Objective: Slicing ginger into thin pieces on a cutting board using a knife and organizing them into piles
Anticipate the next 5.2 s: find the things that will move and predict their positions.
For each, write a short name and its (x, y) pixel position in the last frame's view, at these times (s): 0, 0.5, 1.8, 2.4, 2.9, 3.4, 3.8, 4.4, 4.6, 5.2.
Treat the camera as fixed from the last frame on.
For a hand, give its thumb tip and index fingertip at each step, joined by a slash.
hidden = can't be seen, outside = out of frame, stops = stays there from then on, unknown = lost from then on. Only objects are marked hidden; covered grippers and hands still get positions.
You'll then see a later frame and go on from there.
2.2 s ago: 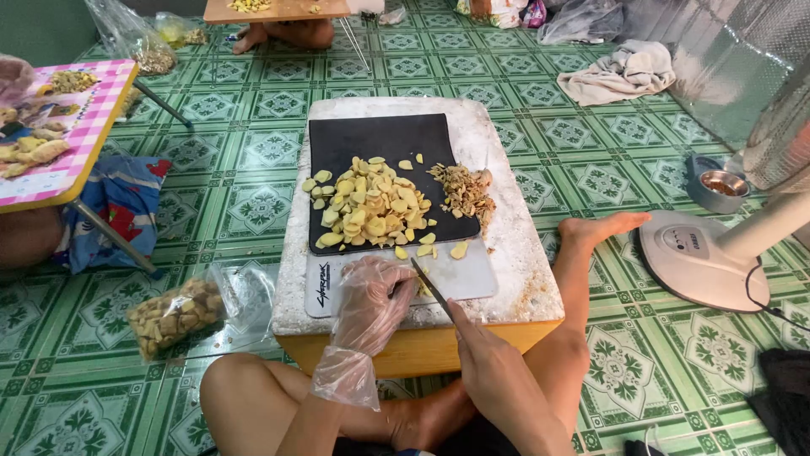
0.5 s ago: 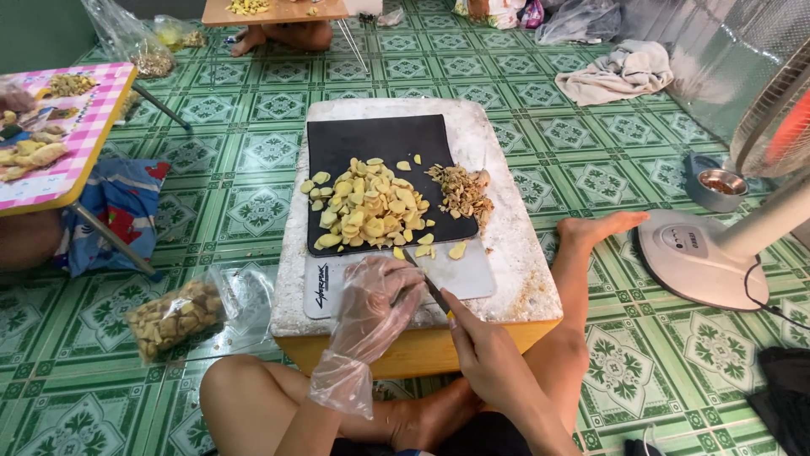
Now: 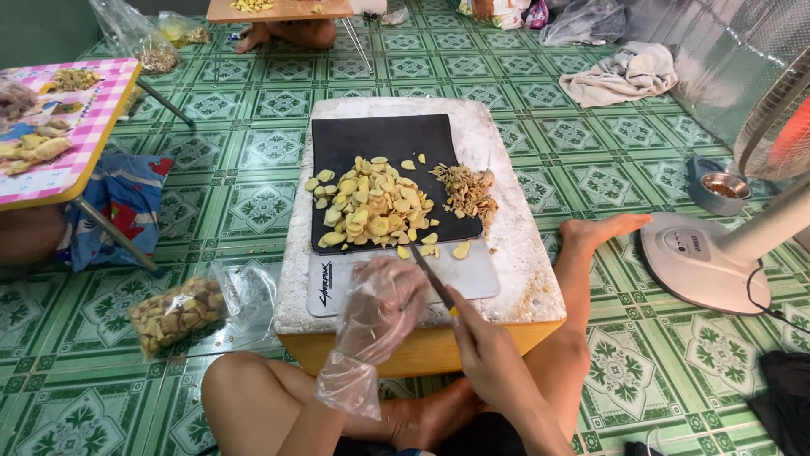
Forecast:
yellow-handled knife: (442, 293) (440, 298) (419, 302) (437, 302) (472, 264) (473, 250) (473, 246) (477, 259) (461, 300) (448, 307)
bunch of chopped ginger: hidden (412, 280) (372, 280) (378, 288) hidden hidden hidden hidden (353, 270) (353, 270)
left hand: (430, 294)/(435, 284) (386, 272)/(394, 260) (406, 302)/(397, 264) (382, 286)/(389, 277) (399, 279)/(396, 277) (390, 261)/(397, 265) (387, 243)/(386, 251) (426, 272)/(416, 288) (424, 286)/(421, 277) (417, 287)/(419, 283)
right hand: (458, 330)/(451, 291) (451, 347)/(446, 305) (433, 326)/(417, 295) (466, 325)/(447, 308) (485, 292)/(479, 270) (484, 270)/(476, 250) (485, 271)/(477, 251) (494, 288)/(484, 266) (476, 340)/(468, 304) (465, 358)/(457, 314)

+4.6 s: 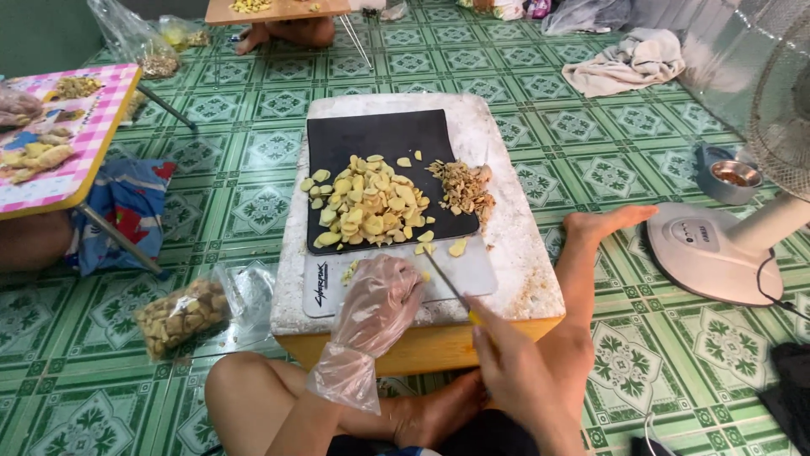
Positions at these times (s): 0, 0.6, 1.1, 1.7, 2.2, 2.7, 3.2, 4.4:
yellow-handled knife: (461, 299) (448, 306) (448, 303) (444, 302) (445, 300) (444, 301) (439, 297) (483, 309)
right hand: (476, 339)/(468, 303) (466, 357)/(457, 313) (471, 357)/(462, 314) (462, 351)/(454, 307) (468, 350)/(455, 307) (466, 350)/(455, 307) (458, 347)/(451, 304) (502, 341)/(490, 311)

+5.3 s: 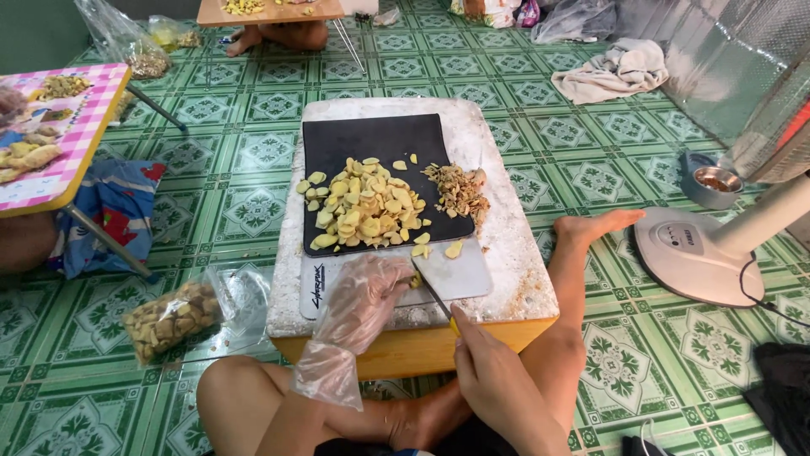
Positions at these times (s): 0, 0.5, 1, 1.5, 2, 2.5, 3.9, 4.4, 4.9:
yellow-handled knife: (444, 309) (439, 305) (437, 312) (436, 306) (433, 311) (444, 305) (431, 306) (445, 296) (405, 307)
small stack of ginger slices: (414, 281) (417, 279) (420, 277) (414, 278) (416, 279) (416, 278) (412, 274) (408, 283) (372, 287)
left hand: (407, 286)/(412, 275) (413, 288)/(417, 282) (409, 291)/(416, 281) (407, 291)/(407, 293) (405, 291)/(408, 289) (406, 287)/(407, 279) (414, 291)/(413, 281) (390, 276)/(393, 267) (387, 285)/(388, 269)
right hand: (461, 353)/(452, 309) (454, 349)/(449, 307) (448, 362)/(450, 317) (449, 349)/(444, 305) (447, 355)/(442, 311) (460, 345)/(454, 307) (448, 342)/(441, 307) (455, 354)/(454, 308) (425, 345)/(409, 304)

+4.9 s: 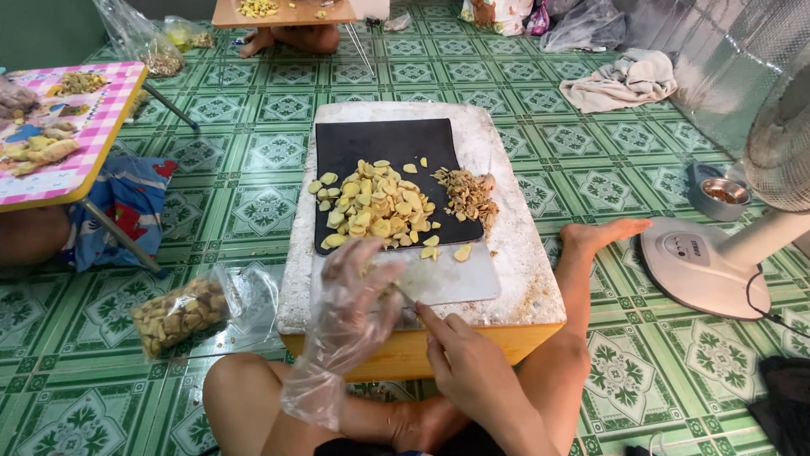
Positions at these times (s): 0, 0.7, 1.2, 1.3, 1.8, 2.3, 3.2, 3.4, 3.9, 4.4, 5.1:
yellow-handled knife: (415, 307) (480, 285) (487, 251) (498, 249) (499, 241) (507, 241) (493, 246) (475, 259) (459, 308) (456, 303) (456, 301)
small stack of ginger slices: (462, 252) (462, 252) (462, 252) (462, 252) hidden hidden hidden (431, 289) hidden hidden hidden
left hand: (398, 284)/(400, 268) (410, 287)/(406, 273) (399, 270)/(393, 269) (417, 269)/(410, 265) (439, 251)/(434, 243) (461, 255)/(460, 256) (438, 263)/(432, 253) (446, 292)/(429, 283) (429, 287)/(431, 283) (430, 289)/(430, 283) (429, 293)/(430, 286)
right hand: (434, 345)/(419, 303) (500, 320)/(488, 285) (494, 279)/(491, 249) (506, 273)/(502, 246) (506, 270)/(504, 244) (515, 266)/(512, 240) (502, 271)/(497, 244) (494, 281)/(486, 261) (474, 339)/(467, 313) (476, 350)/(464, 309) (477, 350)/(465, 307)

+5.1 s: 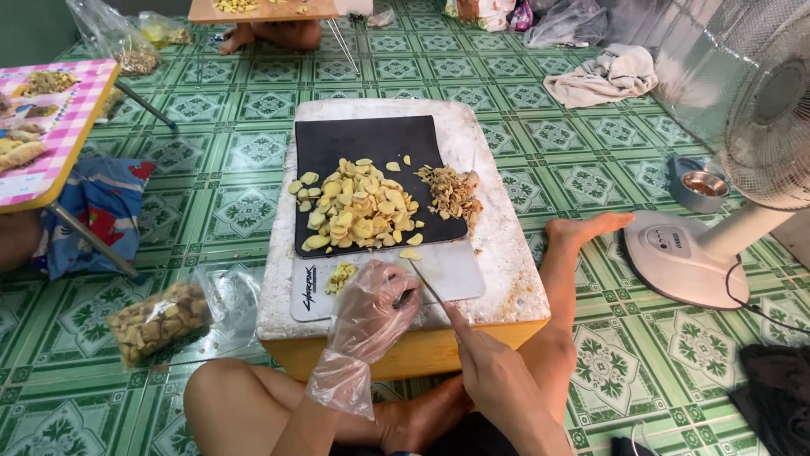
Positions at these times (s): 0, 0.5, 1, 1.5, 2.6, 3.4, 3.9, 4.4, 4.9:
yellow-handled knife: (440, 301) (435, 296) (428, 292) (435, 300) (430, 296) (433, 290) (462, 290) (455, 304) (448, 302)
right hand: (462, 350)/(449, 307) (455, 342)/(445, 301) (448, 340)/(439, 298) (457, 346)/(445, 306) (452, 339)/(439, 299) (453, 325)/(441, 288) (486, 324)/(470, 294) (483, 336)/(463, 311) (471, 342)/(456, 308)

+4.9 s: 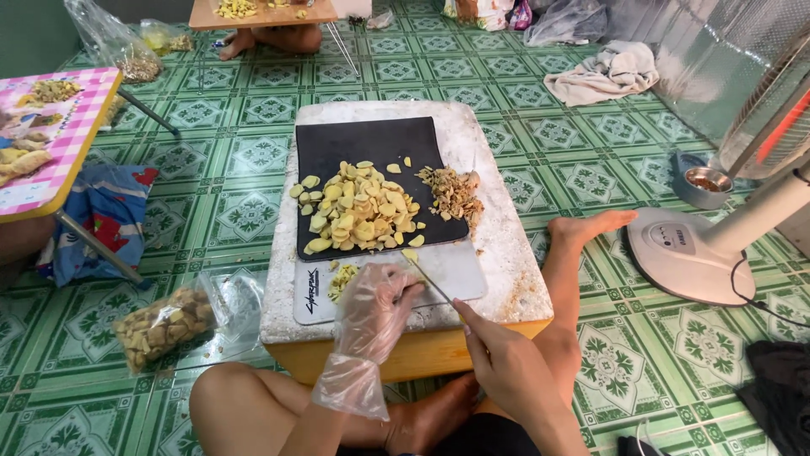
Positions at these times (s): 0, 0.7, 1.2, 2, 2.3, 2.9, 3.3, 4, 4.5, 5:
yellow-handled knife: (448, 300) (432, 300) (445, 300) (456, 315) (441, 309) (444, 306) (447, 305) (445, 298) (429, 303) (445, 302)
small stack of ginger slices: (418, 279) (419, 278) (418, 281) (422, 276) (424, 275) (419, 276) (417, 278) (415, 276) (393, 280) hidden
left hand: (419, 287)/(417, 277) (409, 287)/(412, 280) (414, 289)/(414, 276) (419, 283)/(417, 283) (413, 286)/(418, 281) (413, 292)/(416, 286) (412, 293)/(410, 292) (406, 287)/(404, 287) (403, 280)/(403, 262) (416, 286)/(413, 265)
right hand: (471, 340)/(456, 305) (453, 354)/(446, 304) (470, 342)/(455, 305) (477, 356)/(465, 317) (459, 358)/(453, 314) (464, 352)/(457, 311) (467, 351)/(457, 308) (468, 343)/(456, 303) (454, 348)/(442, 310) (477, 333)/(454, 305)

